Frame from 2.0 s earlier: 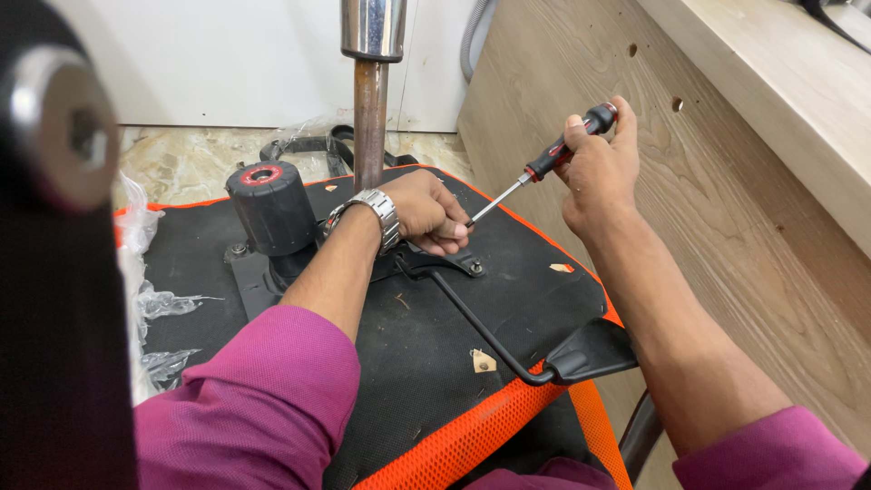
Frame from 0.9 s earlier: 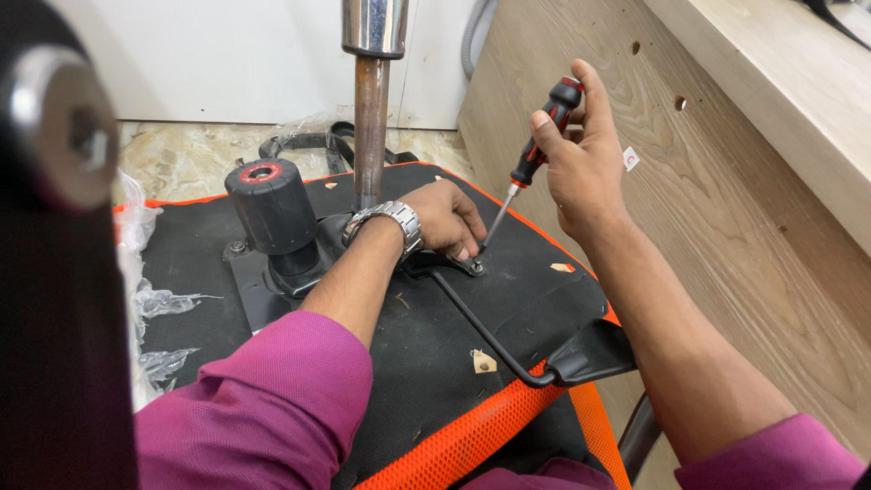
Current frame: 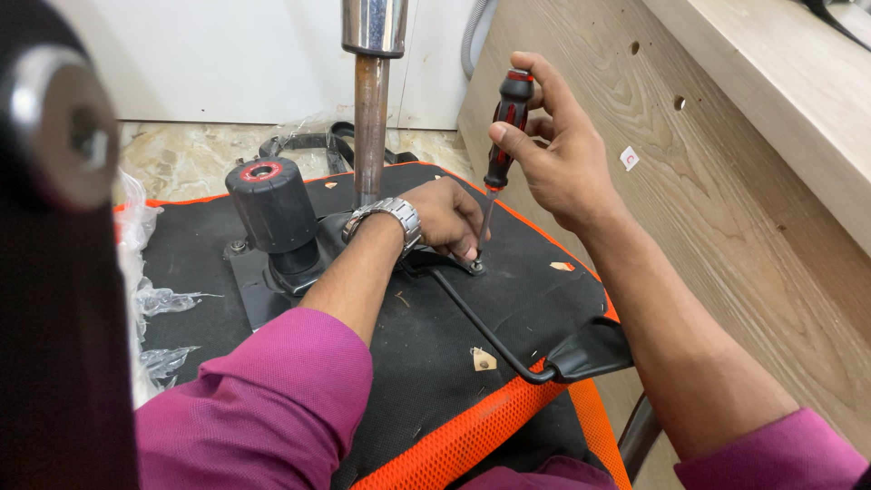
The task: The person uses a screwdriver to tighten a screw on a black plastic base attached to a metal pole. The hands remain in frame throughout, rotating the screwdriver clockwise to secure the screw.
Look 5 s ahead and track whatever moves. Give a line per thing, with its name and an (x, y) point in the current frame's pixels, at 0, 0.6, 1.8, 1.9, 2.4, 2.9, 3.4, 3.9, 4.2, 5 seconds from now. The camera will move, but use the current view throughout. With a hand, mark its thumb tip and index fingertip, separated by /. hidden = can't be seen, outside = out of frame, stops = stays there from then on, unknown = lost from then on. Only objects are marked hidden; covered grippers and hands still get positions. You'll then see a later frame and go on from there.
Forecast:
left hand: (470, 256)/(478, 241) (512, 189)/(496, 162) (509, 184)/(501, 167) (509, 188)/(502, 168) (505, 181)/(502, 166) (503, 177)/(509, 155) (502, 184)/(495, 167) (508, 176)/(514, 148) (511, 191)/(502, 157) (517, 188)/(510, 169)
right hand: (493, 137)/(517, 59) (476, 125)/(506, 59) (495, 118)/(517, 57) (490, 120)/(518, 62) (490, 119)/(519, 59) (493, 116)/(524, 64) (488, 125)/(522, 71) (487, 110)/(516, 66) (475, 135)/(502, 68) (492, 116)/(528, 65)

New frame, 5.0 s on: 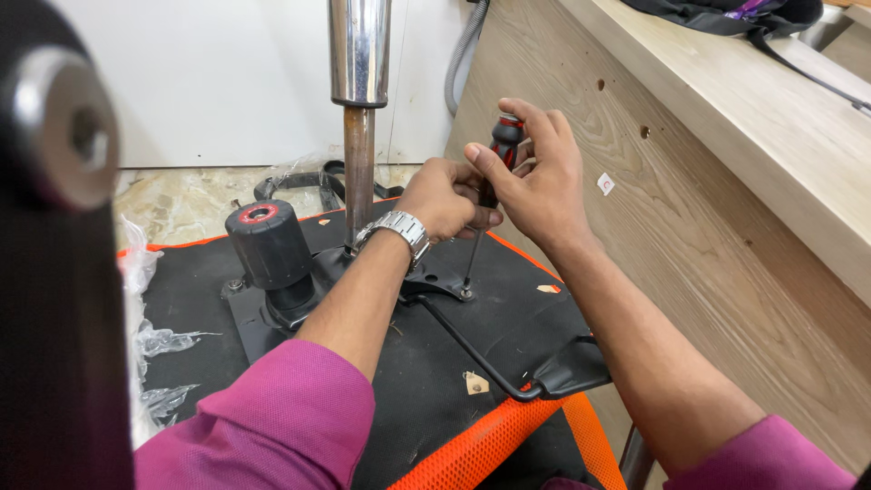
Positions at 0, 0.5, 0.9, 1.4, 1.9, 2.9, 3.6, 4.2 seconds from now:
left hand: (500, 217)/(493, 199) (494, 211)/(497, 193) (499, 224)/(479, 195) (505, 224)/(490, 194) (499, 218)/(490, 195) (500, 226)/(477, 203) (506, 234)/(473, 204) (487, 230)/(483, 204)
right hand: (474, 153)/(503, 106) (480, 150)/(504, 108) (480, 153)/(495, 108) (484, 146)/(505, 113) (484, 153)/(487, 108) (475, 160)/(493, 115) (462, 165)/(489, 109) (452, 174)/(472, 104)

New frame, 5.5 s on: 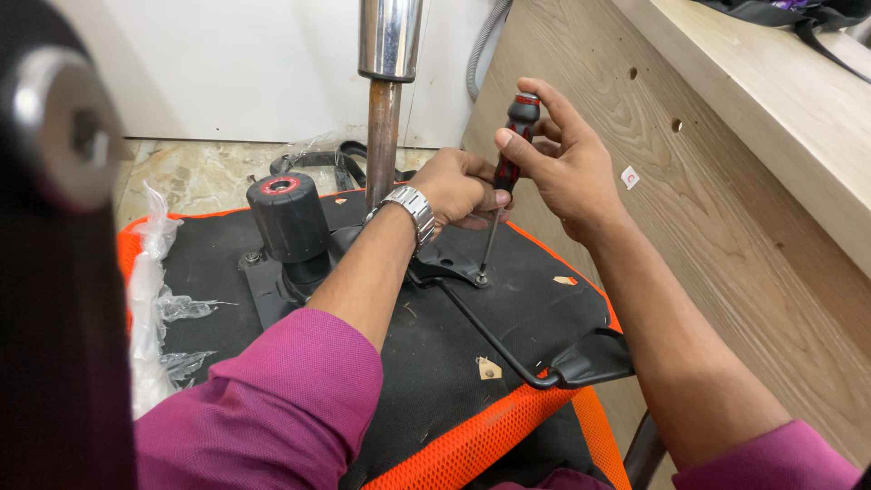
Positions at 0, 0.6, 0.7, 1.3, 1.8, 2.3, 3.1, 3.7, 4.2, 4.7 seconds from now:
red and black screwdriver: (505, 177) (501, 175) (502, 178) (518, 172) (517, 165) (529, 139) (505, 178) (507, 180) (497, 178) (493, 179)
left hand: (507, 198)/(504, 187) (511, 195)/(507, 180) (507, 192)/(510, 179) (538, 226)/(525, 228) (552, 214)/(548, 220) (546, 198)/(540, 208) (511, 209)/(487, 196) (518, 211)/(503, 186) (504, 197)/(506, 186) (509, 200)/(507, 188)
right hand: (503, 140)/(521, 86) (509, 131)/(513, 79) (515, 124)/(514, 87) (513, 118)/(524, 95) (508, 122)/(529, 94) (511, 120)/(532, 96) (504, 133)/(522, 83) (498, 133)/(522, 88) (504, 154)/(514, 71) (493, 149)/(521, 72)

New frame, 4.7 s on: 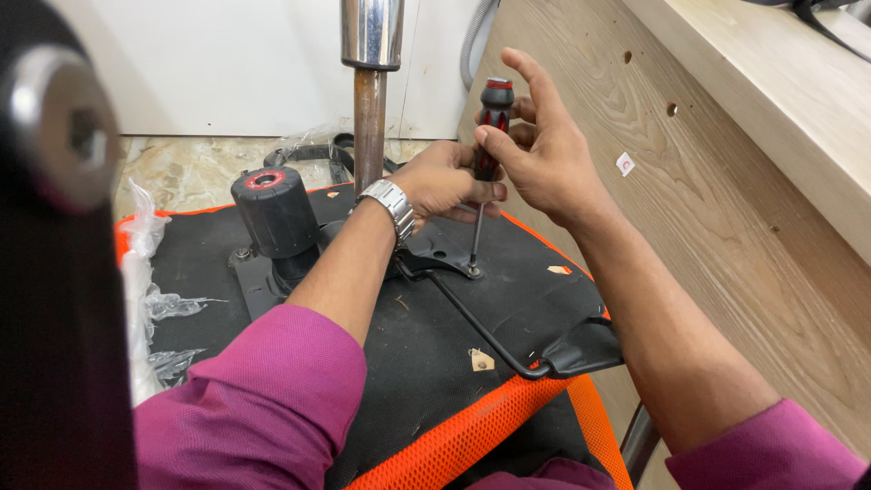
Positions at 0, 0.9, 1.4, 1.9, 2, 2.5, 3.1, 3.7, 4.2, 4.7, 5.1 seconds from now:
red and black screwdriver: (485, 169) (500, 170) (495, 171) (498, 172) (498, 173) (491, 175) (496, 172) (502, 173) (495, 175) stops
left hand: (502, 190)/(501, 179) (512, 206)/(488, 184) (503, 206)/(487, 187) (512, 201)/(502, 181) (511, 216)/(484, 191) (508, 198)/(503, 183) (507, 204)/(504, 195) (515, 206)/(503, 194) (506, 201)/(495, 188) stops
right hand: (484, 138)/(511, 58) (494, 125)/(508, 83) (489, 131)/(510, 84) (495, 130)/(512, 80) (489, 125)/(508, 83) (494, 131)/(497, 104) (492, 161)/(494, 148) (487, 160)/(515, 133) (485, 152)/(502, 145) (486, 156)/(504, 124) (485, 160)/(496, 144)

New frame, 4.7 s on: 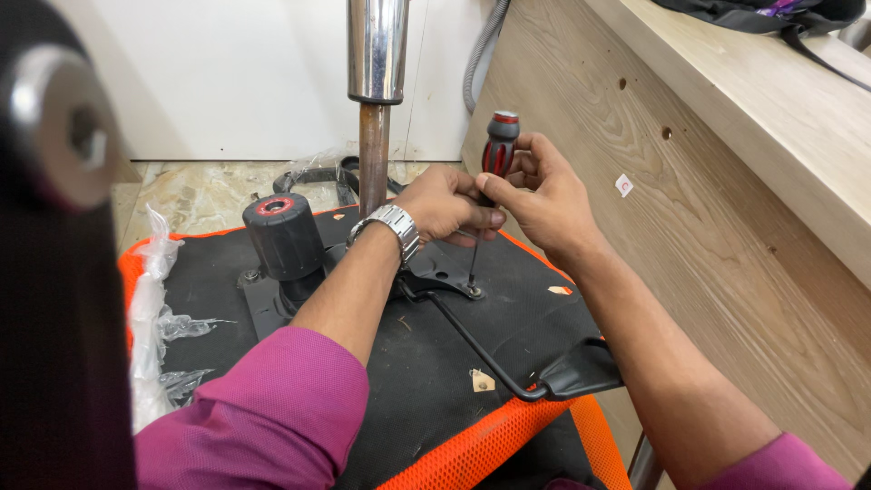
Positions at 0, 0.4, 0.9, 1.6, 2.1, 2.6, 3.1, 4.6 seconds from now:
red and black screwdriver: (489, 193) (488, 194) (493, 191) (498, 196) (496, 201) (496, 208) (507, 198) (488, 201)
left hand: (500, 220)/(498, 209) (503, 223)/(492, 208) (504, 225)/(491, 209) (507, 228)/(489, 211) (503, 228)/(501, 215) (470, 258)/(475, 229) (470, 288)/(468, 277) (470, 275)/(482, 265)
right hand: (482, 177)/(500, 145) (481, 180)/(492, 164) (484, 177)/(502, 155) (485, 173)/(500, 168) (486, 173)/(505, 165) (480, 170)/(500, 171) (498, 150)/(516, 154) (476, 176)/(501, 112)

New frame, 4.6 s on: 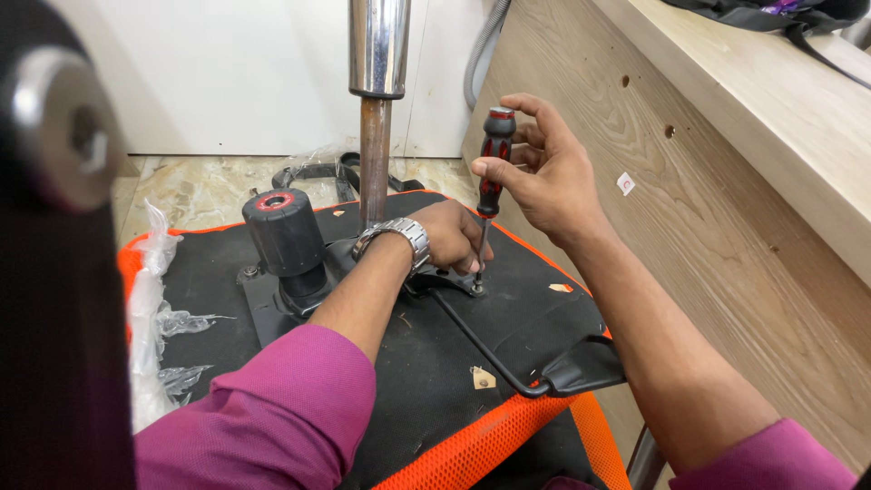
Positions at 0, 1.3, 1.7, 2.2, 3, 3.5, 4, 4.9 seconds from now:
red and black screwdriver: (490, 193) (488, 187) (507, 190) (503, 185) (505, 187) (505, 192) (497, 192) (484, 192)
left hand: (471, 269)/(484, 258) (477, 283)/(481, 271) (476, 284)/(477, 272) (481, 278)/(485, 264) (483, 276)/(486, 265) (503, 246)/(497, 240) (502, 230)/(498, 226) (489, 221)/(485, 208)
right hand: (478, 168)/(503, 103) (487, 160)/(481, 96) (482, 154)/(543, 110) (489, 154)/(516, 109) (489, 140)/(519, 131) (479, 175)/(516, 136) (498, 159)/(507, 114) (499, 171)/(508, 111)

